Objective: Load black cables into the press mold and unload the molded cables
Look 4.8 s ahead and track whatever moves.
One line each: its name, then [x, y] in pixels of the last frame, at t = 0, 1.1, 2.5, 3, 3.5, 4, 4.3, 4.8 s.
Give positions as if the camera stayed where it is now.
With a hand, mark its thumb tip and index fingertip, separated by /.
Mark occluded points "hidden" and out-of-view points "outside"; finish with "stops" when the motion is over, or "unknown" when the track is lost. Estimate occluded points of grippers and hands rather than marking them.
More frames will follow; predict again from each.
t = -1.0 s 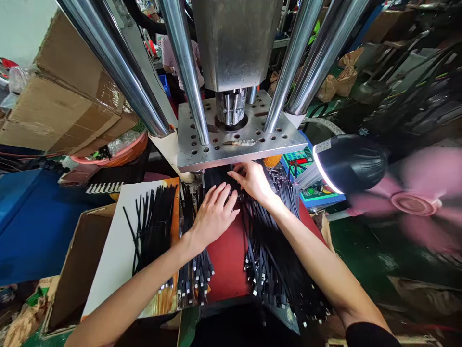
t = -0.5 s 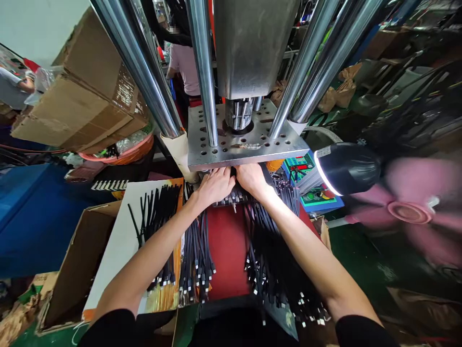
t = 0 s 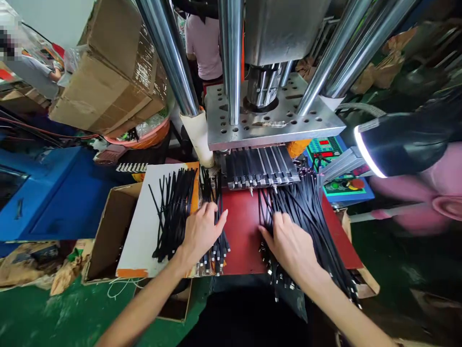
flat black cable with metal plug: [230, 227] [265, 196] [263, 169] [270, 160] [275, 165] [267, 168] [269, 167] [273, 165]
flat black cable with metal plug: hidden [253, 242] [265, 191] [271, 158] [278, 162] [271, 168] [273, 167] [277, 164]
left hand: [224, 207]/[221, 211] [265, 285]/[246, 304] [250, 158]/[249, 164] [265, 189]/[272, 178] [274, 193]/[273, 172] [264, 151]/[259, 151] [254, 177]/[254, 181] [223, 218]/[220, 228]
right hand: [264, 217]/[270, 219] [252, 252]/[266, 273] [271, 213]/[283, 225] [263, 156]/[272, 165] [281, 160]/[272, 158] [270, 142]/[262, 142] [280, 171]/[272, 168] [286, 228]/[294, 244]

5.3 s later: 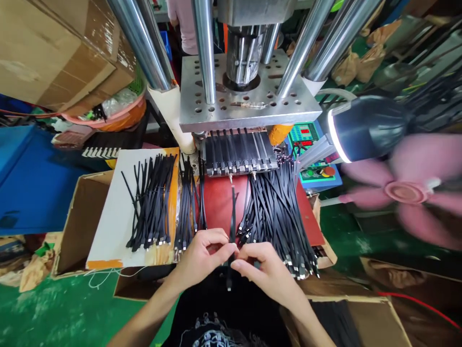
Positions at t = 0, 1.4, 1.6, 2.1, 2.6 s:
flat black cable with metal plug: [232, 231] [242, 233] [238, 227] [260, 148] [262, 146]
flat black cable with metal plug: [243, 236] [251, 227] [244, 225] [267, 148] [267, 148]
left hand: [238, 246]/[229, 264] [264, 233]/[246, 234] [264, 199]/[245, 206] [246, 136]/[245, 141] [258, 178]/[262, 162]
right hand: [228, 258]/[238, 271] [239, 236]/[235, 249] [233, 235]/[241, 252] [266, 154]/[277, 165] [259, 140]/[261, 145]

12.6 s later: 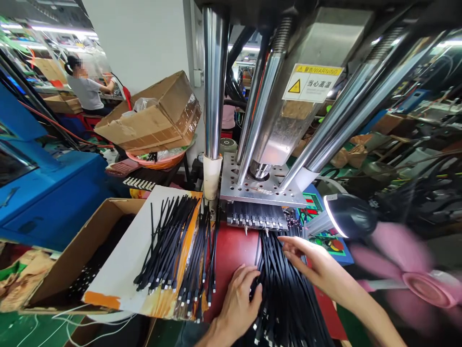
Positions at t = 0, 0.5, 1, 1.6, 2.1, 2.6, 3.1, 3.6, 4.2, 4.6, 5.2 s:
bunch of molded black cables: hidden hidden hidden [268, 335] outside [229, 330] [200, 258] [202, 253] stops
thin black plastic runner: hidden hidden hidden [271, 282] outside hidden hidden hidden hidden hidden hidden
flat black cable with metal plug: hidden hidden hidden hidden hidden hidden hidden [216, 261] [227, 270] [237, 271] [244, 286]
flat black cable with metal plug: hidden hidden hidden hidden hidden hidden hidden hidden [267, 276] [264, 283] [249, 300]
left hand: [254, 288]/[261, 277] [254, 288]/[262, 276] [254, 292]/[262, 280] outside outside outside [142, 285]/[140, 262] [210, 313]/[215, 293] [244, 310]/[245, 334] [257, 298]/[261, 313] outside
right hand: [287, 255]/[276, 242] [263, 211]/[261, 201] [256, 194]/[255, 195] [291, 296]/[286, 302] outside [230, 331]/[214, 313] [195, 253]/[199, 245] [220, 315]/[218, 324] [268, 291]/[272, 310] [260, 316]/[265, 343] [238, 293]/[237, 317]

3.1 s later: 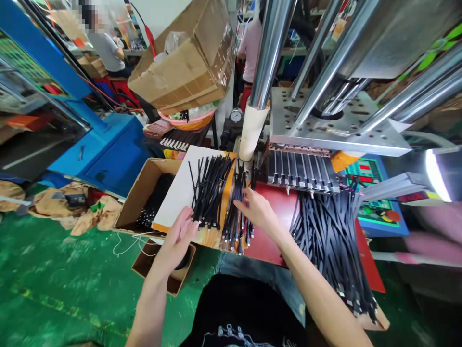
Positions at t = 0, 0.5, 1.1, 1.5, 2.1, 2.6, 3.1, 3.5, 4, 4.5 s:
bunch of molded black cables: [239, 207] [256, 193] stops
flat black cable with metal plug: hidden [257, 210] [268, 218] [280, 219] [287, 232] [288, 229] [275, 233] [276, 205] [282, 161] [280, 161]
flat black cable with metal plug: hidden hidden [305, 228] [306, 232] [290, 243] [297, 235] [292, 229] [278, 206] [285, 162] [284, 163]
left hand: [197, 219]/[189, 204] [256, 246]/[254, 234] [286, 249]/[284, 265] [302, 242]/[301, 254] [285, 283]/[277, 291] [302, 220]/[302, 227] [310, 216]/[297, 218] [289, 174]/[286, 178] [271, 158]/[276, 152] [274, 190]/[283, 175]
right hand: [234, 202]/[237, 197] [259, 250]/[258, 255] [305, 240]/[308, 254] [304, 255]/[306, 274] [287, 235]/[283, 253] [292, 238]/[277, 239] [286, 226]/[288, 241] [264, 237]/[271, 250] [278, 154]/[282, 162] [279, 149]/[282, 153]

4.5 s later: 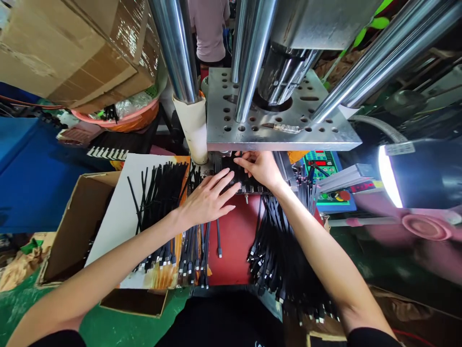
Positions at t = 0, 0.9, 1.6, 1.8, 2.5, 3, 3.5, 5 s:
flat black cable with metal plug: hidden hidden [202, 224] [202, 225] [236, 260] [263, 260] [244, 249] [237, 223]
flat black cable with metal plug: hidden hidden hidden hidden [276, 232] [279, 250] [253, 250] [242, 225]
left hand: [232, 203]/[239, 184] [229, 153]/[228, 154] [204, 225]/[205, 232] [204, 233]/[205, 237] [245, 270]/[232, 281] [279, 280]/[270, 289] [263, 294]/[253, 304] [237, 174]/[234, 179]
right hand: [229, 156]/[234, 158] [240, 142]/[234, 139] [281, 238]/[284, 244] [279, 241]/[282, 249] [286, 240]/[285, 244] [286, 276]/[282, 281] [252, 332]/[261, 346] [234, 259]/[249, 274]

